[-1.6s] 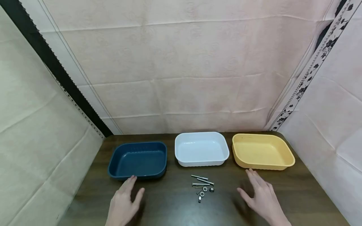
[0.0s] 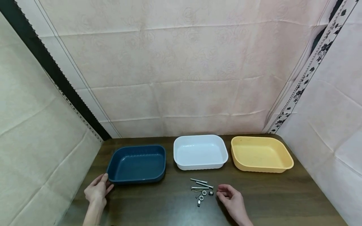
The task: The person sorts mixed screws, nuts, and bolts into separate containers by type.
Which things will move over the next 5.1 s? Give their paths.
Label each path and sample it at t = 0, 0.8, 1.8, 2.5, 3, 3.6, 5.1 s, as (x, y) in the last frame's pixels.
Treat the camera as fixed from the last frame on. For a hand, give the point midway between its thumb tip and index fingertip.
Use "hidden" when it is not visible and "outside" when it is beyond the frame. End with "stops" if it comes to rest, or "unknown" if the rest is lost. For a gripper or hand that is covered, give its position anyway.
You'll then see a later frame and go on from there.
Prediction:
silver hex nut: (211, 193) (211, 193) (211, 194) (210, 192) (204, 185) (187, 179) (157, 167)
right hand: (216, 190) (210, 192) (209, 194) (209, 192) (202, 185) (186, 180) (155, 167)

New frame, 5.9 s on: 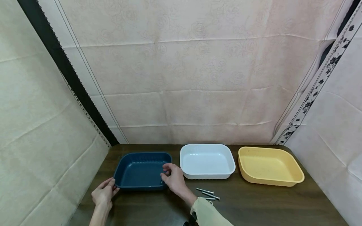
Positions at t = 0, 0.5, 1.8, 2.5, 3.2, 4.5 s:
right hand: (160, 171) (162, 169) (182, 183) (195, 191) (208, 200) (211, 205)

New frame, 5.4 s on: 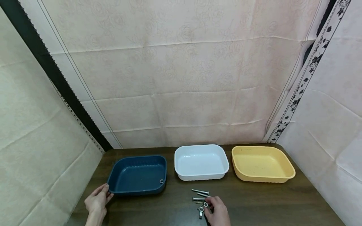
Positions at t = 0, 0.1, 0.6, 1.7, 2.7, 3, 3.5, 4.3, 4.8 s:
silver hex nut: (206, 205) (205, 205) (206, 206) (196, 196) (175, 188) (169, 185) (161, 181) (158, 179) (157, 179)
right hand: (203, 205) (203, 206) (203, 208) (194, 198) (173, 189) (167, 187) (160, 183) (156, 181) (155, 181)

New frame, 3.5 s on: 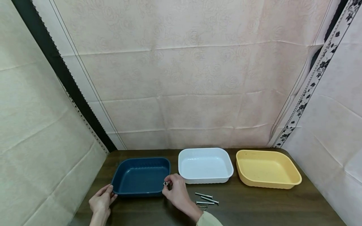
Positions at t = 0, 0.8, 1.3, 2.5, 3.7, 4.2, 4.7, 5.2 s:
silver hex nut: (165, 183) (162, 181) (161, 181) (159, 190) stops
right hand: (164, 185) (160, 182) (159, 182) (164, 177) (192, 186) (198, 192) (206, 200) (207, 208)

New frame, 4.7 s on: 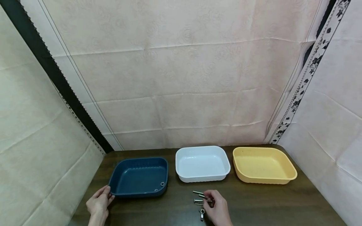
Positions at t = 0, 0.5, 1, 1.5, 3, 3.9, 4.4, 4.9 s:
silver hex nut: (203, 211) (203, 211) (203, 211) (203, 211) (203, 211) (203, 213) (204, 211) (197, 201)
right hand: (203, 198) (205, 206) (204, 208) (202, 209) (199, 211) (199, 214) (200, 211) (194, 203)

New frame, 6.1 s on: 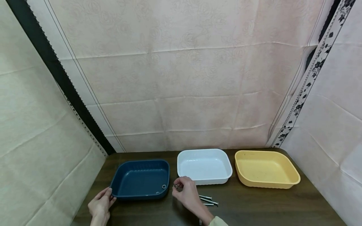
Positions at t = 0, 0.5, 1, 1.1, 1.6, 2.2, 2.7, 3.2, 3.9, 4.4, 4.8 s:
silver hex nut: (175, 186) (168, 181) (162, 180) (161, 180) (159, 180) (158, 180) hidden hidden hidden hidden hidden
right hand: (173, 187) (164, 182) (159, 181) (158, 180) (156, 180) (155, 181) (156, 179) (166, 177) (181, 184) (187, 188) (191, 192)

